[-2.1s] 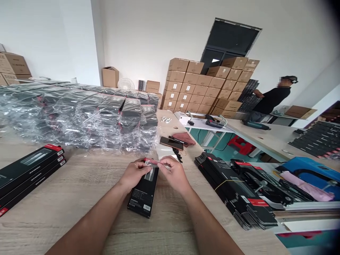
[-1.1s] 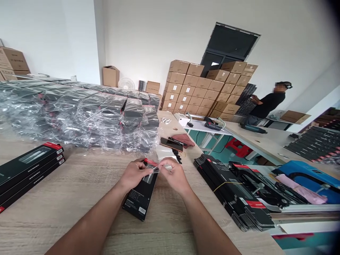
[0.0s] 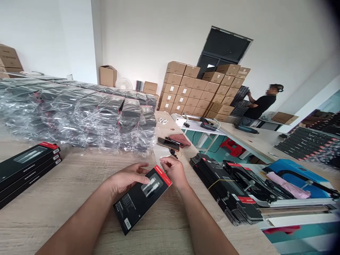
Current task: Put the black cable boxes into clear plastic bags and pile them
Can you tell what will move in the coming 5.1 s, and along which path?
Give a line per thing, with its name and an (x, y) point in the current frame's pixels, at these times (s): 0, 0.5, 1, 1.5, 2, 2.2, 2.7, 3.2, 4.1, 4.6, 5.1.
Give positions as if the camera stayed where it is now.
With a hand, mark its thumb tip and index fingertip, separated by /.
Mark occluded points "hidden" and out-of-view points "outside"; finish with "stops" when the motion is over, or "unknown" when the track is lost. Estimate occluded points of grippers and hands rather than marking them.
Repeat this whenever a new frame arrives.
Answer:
black cable box with red top: (142, 199) (141, 198) (141, 192) (145, 178) (139, 188) (144, 187) (144, 186) (145, 192) (148, 184) (153, 175) (152, 168)
clear plastic bag: (162, 164) (159, 165) (158, 164) (156, 168) (158, 166) (160, 164) (162, 162) (164, 164) (160, 157) (163, 149) (153, 165)
right hand: (163, 162)/(160, 161) (159, 162)/(158, 164) (159, 164)/(153, 164) (161, 170)/(157, 165) (166, 168)/(163, 167) (165, 166)/(162, 167) (165, 163)/(164, 164) (164, 162)/(167, 162) (166, 162)/(165, 165) (170, 155)/(171, 159) (156, 180)/(153, 169)

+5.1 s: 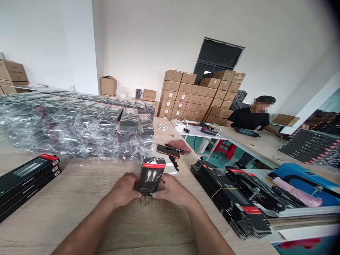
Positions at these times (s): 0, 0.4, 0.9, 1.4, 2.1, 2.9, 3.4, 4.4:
black cable box with red top: (151, 178) (151, 176) (162, 168) (168, 138) (147, 118) stops
clear plastic bag: (152, 175) (151, 177) (160, 175) (168, 147) (147, 122) stops
black cable box with red top: (22, 172) (22, 172) (22, 172) (22, 172) (9, 191) (148, 194) (138, 202) (141, 202)
clear plastic bag: hidden hidden hidden hidden hidden (164, 167) (162, 164) (149, 177)
right hand: (154, 191)/(151, 180) (151, 192)/(148, 176) (174, 161)/(171, 158) (190, 159)/(180, 157) (171, 162)/(168, 162) (173, 165)/(172, 165) (162, 167)/(166, 169) (154, 171)/(154, 176)

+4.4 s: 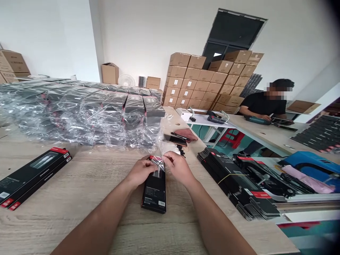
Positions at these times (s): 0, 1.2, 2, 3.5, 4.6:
black cable box with red top: (155, 186) (152, 187) (156, 188) (152, 181) (152, 195)
left hand: (160, 167)/(160, 170) (156, 156)/(155, 169) (161, 166)/(160, 168) (156, 161)/(155, 165) (160, 178)/(154, 165)
right hand: (163, 157)/(164, 162) (171, 169)/(169, 169) (166, 166)/(164, 167) (169, 160)/(168, 154) (165, 158)/(162, 159)

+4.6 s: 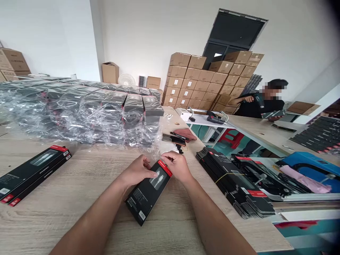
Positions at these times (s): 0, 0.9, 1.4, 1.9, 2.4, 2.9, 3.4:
black cable box with red top: (149, 192) (149, 184) (151, 181) (153, 174) (158, 163) (157, 162) (170, 154)
clear plastic bag: (161, 157) (165, 158) (165, 157) (164, 149) (161, 151) (157, 160) (167, 160)
left hand: (157, 176)/(152, 163) (154, 165)/(156, 156) (152, 164)/(155, 156) (150, 156)/(151, 150) (153, 161)/(151, 157) (152, 171)/(152, 166) (161, 177)/(161, 167)
right hand: (163, 156)/(160, 157) (166, 156)/(163, 154) (169, 160)/(168, 162) (167, 154)/(167, 157) (165, 164)/(163, 155) (159, 175)/(155, 163) (175, 148)/(172, 144)

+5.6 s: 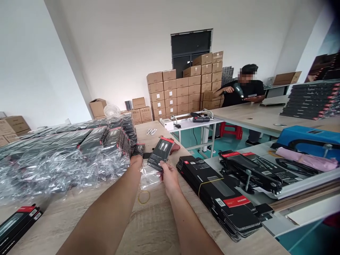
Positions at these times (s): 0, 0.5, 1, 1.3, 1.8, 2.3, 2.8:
black cable box with red top: hidden hidden hidden (142, 149) (147, 165) (141, 162) (138, 157)
clear plastic bag: hidden hidden hidden (142, 152) (146, 172) (140, 169) (136, 165)
black cable box with red top: (161, 154) (162, 153) (162, 153) (164, 153) (159, 159) (155, 160) (150, 160)
clear plastic bag: (157, 163) (158, 162) (158, 163) (159, 163) (156, 167) (152, 167) (147, 169)
right hand: (161, 160)/(161, 167) (162, 160)/(162, 166) (162, 160)/(162, 165) (166, 158)/(165, 163) (163, 160)/(162, 162) (155, 162)/(156, 167) (147, 166)/(146, 163)

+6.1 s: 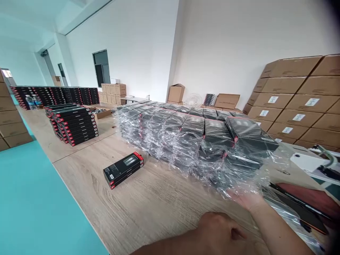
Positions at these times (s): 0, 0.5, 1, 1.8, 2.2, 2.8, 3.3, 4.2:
black cable box with red top: (123, 167) (123, 167) (123, 167) (123, 167) (123, 167) (122, 166) (214, 235) outside
left hand: (244, 244)/(248, 238) (244, 247)/(252, 249) (245, 248)/(250, 248) (247, 249)/(249, 248) (246, 247)/(251, 247) (137, 171)/(132, 154) (235, 211)/(257, 241) (242, 233)/(234, 215)

